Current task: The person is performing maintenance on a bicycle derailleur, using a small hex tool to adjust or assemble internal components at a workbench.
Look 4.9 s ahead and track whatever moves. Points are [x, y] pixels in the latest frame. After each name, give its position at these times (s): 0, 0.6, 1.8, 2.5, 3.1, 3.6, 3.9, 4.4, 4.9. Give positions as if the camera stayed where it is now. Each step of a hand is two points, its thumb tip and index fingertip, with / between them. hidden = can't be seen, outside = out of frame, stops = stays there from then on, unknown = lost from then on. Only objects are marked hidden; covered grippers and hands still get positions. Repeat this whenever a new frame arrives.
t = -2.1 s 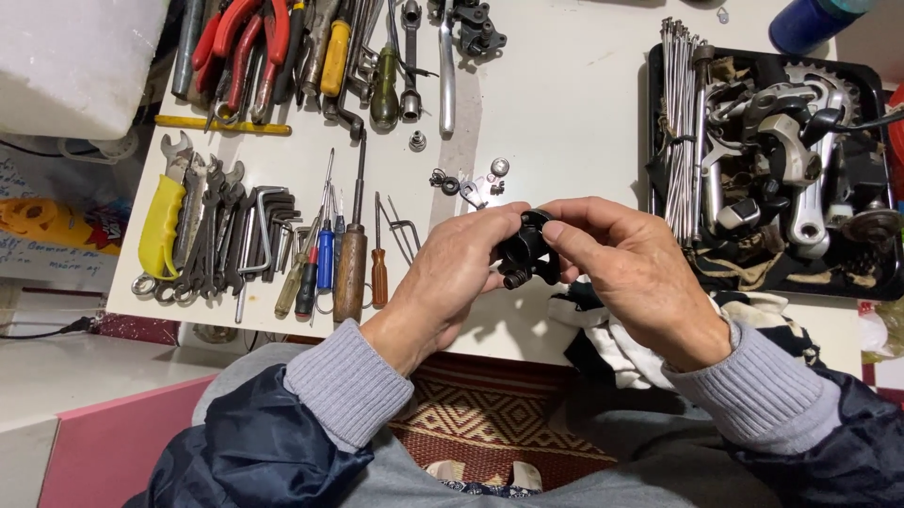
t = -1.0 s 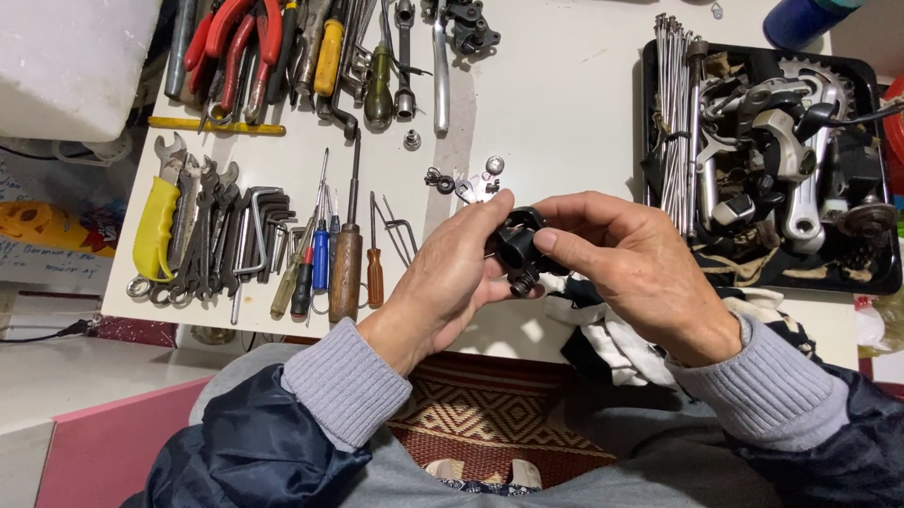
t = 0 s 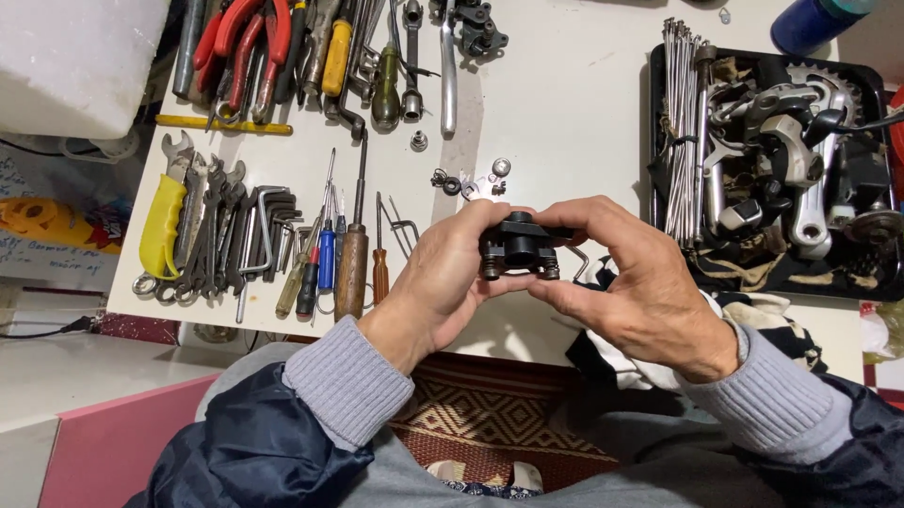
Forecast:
black bicycle brake caliper with spring bolts: [518, 246] [527, 264] [548, 258] [547, 259] [554, 261] stops
left hand: [504, 207]/[539, 219] [519, 233]/[543, 243] [535, 217]/[562, 245] [527, 220]/[558, 222] [541, 238]/[572, 225] [538, 239]/[561, 220] [537, 237]/[559, 225] [542, 238]/[571, 230] [542, 232]/[572, 234]
right hand: [532, 287]/[536, 217] [546, 297]/[540, 216] [569, 261]/[581, 237] [574, 260]/[585, 238] [580, 260]/[590, 233] [575, 262]/[587, 239] [576, 263]/[592, 240] [583, 259]/[599, 238] [582, 258]/[595, 237]

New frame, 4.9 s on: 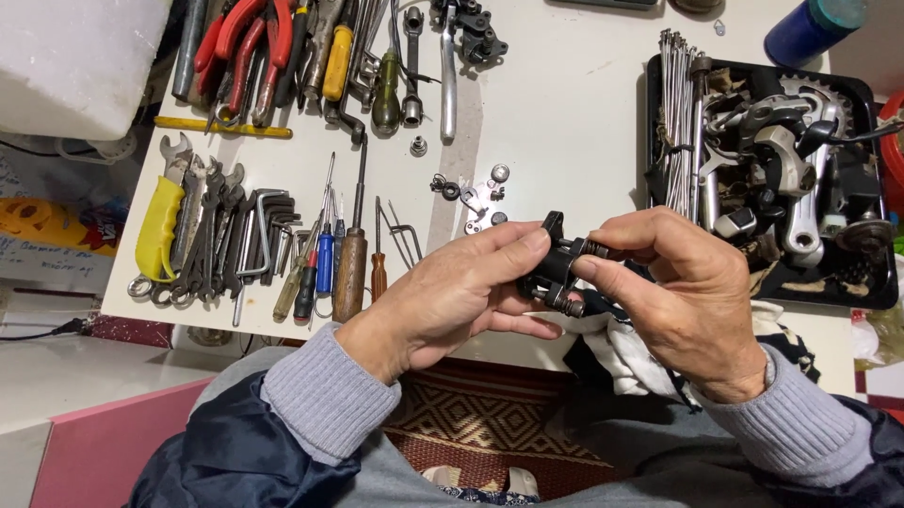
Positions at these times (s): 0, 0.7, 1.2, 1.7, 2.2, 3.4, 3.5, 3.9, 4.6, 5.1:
black bicycle brake caliper with spring bolts: [555, 264] [540, 263] [518, 241] [508, 237] [503, 235] [511, 233] [511, 234] [511, 238] [515, 243] [519, 241]
L-shaped metal hex key: hidden hidden hidden hidden [555, 250] [579, 273] [578, 273] [576, 261] [576, 278] [573, 269]
left hand: [543, 240]/[573, 242] [574, 304]/[572, 261] [539, 268]/[541, 216] [530, 267]/[529, 217] [526, 262]/[516, 209] [530, 258]/[522, 192] [531, 258]/[524, 192] [528, 261]/[523, 194] [532, 267]/[531, 209] [534, 264]/[529, 207]
right hand: [582, 266]/[595, 245] [566, 274]/[587, 254] [569, 259]/[564, 230] [552, 250]/[571, 252] [555, 250]/[575, 255] [581, 287]/[569, 291] [580, 286]/[567, 288] [585, 277]/[581, 275] [572, 296]/[555, 296] [574, 287]/[566, 261]

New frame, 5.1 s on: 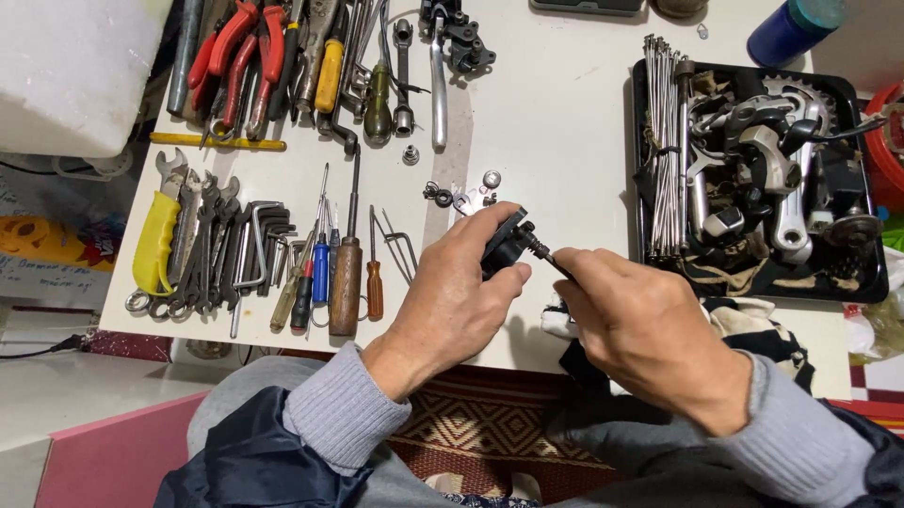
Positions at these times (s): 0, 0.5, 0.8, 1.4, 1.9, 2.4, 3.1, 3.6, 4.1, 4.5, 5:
black bicycle brake caliper with spring bolts: [507, 243] [510, 241] [515, 241] [521, 244] [524, 250] [537, 245] [538, 252] [532, 256] stops
L-shaped metal hex key: [561, 268] [565, 262] [559, 256] [565, 261] [563, 270] [576, 265] [579, 265] [577, 268] stops
left hand: [523, 264]/[517, 209] [531, 264]/[524, 207] [530, 260]/[519, 203] [519, 239]/[519, 207] [518, 237]/[524, 214] [530, 246]/[533, 206] [531, 241]/[538, 220] [524, 251]/[532, 219] [510, 265]/[524, 228] [507, 263]/[520, 225] [525, 259]/[524, 222]
right hand: [562, 286]/[553, 261] [573, 271]/[564, 275] [564, 263]/[566, 253] [571, 271]/[567, 255] [568, 282]/[556, 275] [578, 274]/[569, 263] [583, 272]/[571, 284] [583, 274]/[571, 288] [576, 275]/[569, 295] [574, 274]/[568, 289] [575, 273]/[568, 286]

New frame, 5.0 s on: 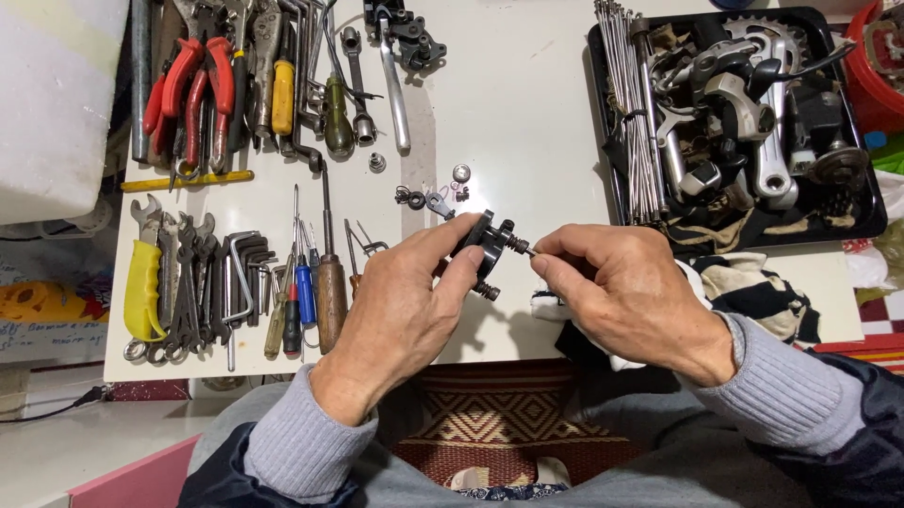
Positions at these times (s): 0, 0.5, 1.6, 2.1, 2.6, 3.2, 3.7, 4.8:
black bicycle brake caliper with spring bolts: [486, 248] [483, 249] [475, 226] [447, 211] [441, 204] stops
L-shaped metal hex key: [534, 254] [532, 256] [524, 244] [518, 242] [511, 233] [510, 236] [516, 251] [519, 254]
left hand: [479, 253]/[480, 214] [478, 254]/[475, 216] [487, 241]/[475, 200] [457, 223]/[439, 183] [448, 215]/[429, 174] [443, 213]/[421, 167] [442, 218]/[430, 182] [449, 219]/[434, 177]
right hand: [537, 258]/[535, 272] [537, 262]/[535, 261] [532, 244]/[522, 266] [515, 266]/[526, 264] [529, 247]/[493, 263] [521, 279]/[506, 233] [544, 259]/[510, 239] [499, 322]/[522, 245]

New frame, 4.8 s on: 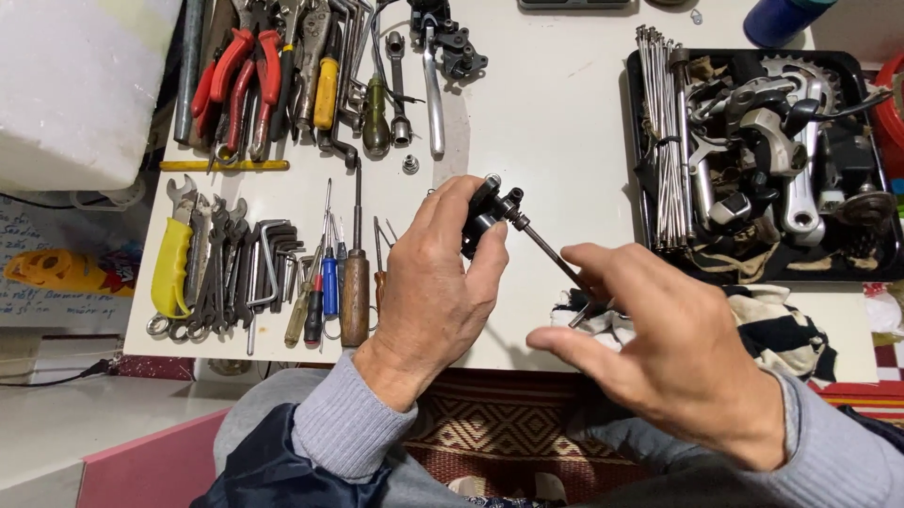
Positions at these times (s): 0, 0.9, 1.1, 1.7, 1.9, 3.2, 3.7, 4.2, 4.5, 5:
black bicycle brake caliper with spring bolts: [487, 214] [493, 217] [493, 218] [470, 198] [490, 213] [500, 224] [510, 228] [510, 228] [509, 228] [509, 238]
L-shaped metal hex key: [562, 267] [557, 258] [567, 260] [554, 279] [552, 278] [547, 280] [555, 280] [552, 281] [559, 273] [556, 284]
left hand: [497, 227]/[484, 186] [503, 230]/[492, 191] [506, 232]/[492, 188] [485, 208]/[485, 184] [496, 203]/[491, 196] [521, 229]/[500, 198] [488, 213]/[499, 191] [496, 229]/[494, 196] [497, 247]/[496, 190] [502, 263]/[510, 191]
right hand: [538, 331]/[565, 258] [560, 285]/[586, 262] [570, 297]/[563, 271] [574, 304]/[544, 292] [568, 297]/[548, 295] [565, 297]/[555, 276] [571, 300]/[563, 276] [570, 296]/[567, 279] [588, 272]/[574, 266] [569, 282]/[566, 300]

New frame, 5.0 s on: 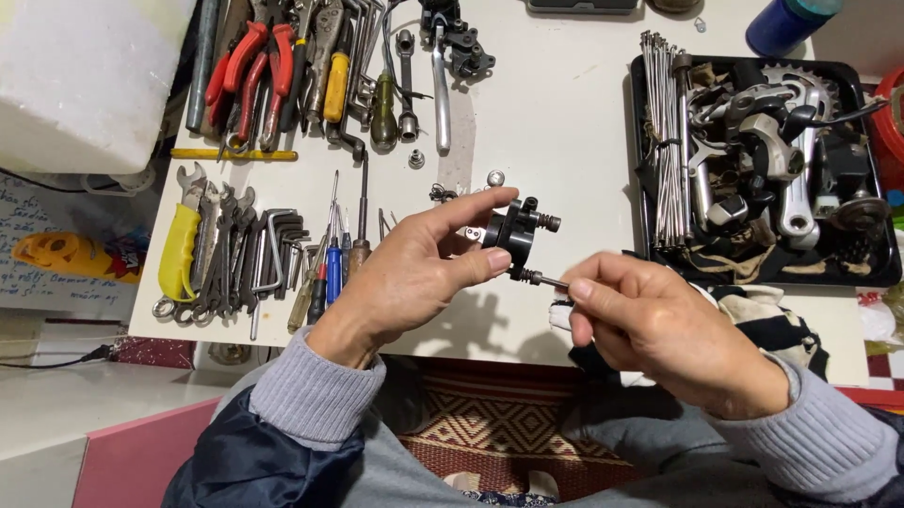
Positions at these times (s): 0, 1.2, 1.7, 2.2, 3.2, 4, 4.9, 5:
black bicycle brake caliper with spring bolts: [514, 236] [518, 256] [512, 245] [513, 228] [528, 252] [498, 229] stops
L-shaped metal hex key: [558, 284] [546, 311] [551, 296] [574, 276] [568, 312] [583, 281] stops
left hand: [506, 259]/[516, 190] [512, 266]/[528, 216] [505, 254]/[516, 205] [504, 253]/[519, 188] [517, 275]/[538, 214] [494, 242]/[498, 193] stops
right hand: [571, 281]/[568, 299] [554, 319]/[553, 322] [563, 319]/[553, 291] [596, 280]/[569, 290] [584, 347]/[577, 323] [603, 325]/[587, 281] [622, 292]/[624, 263] [625, 292]/[629, 266]

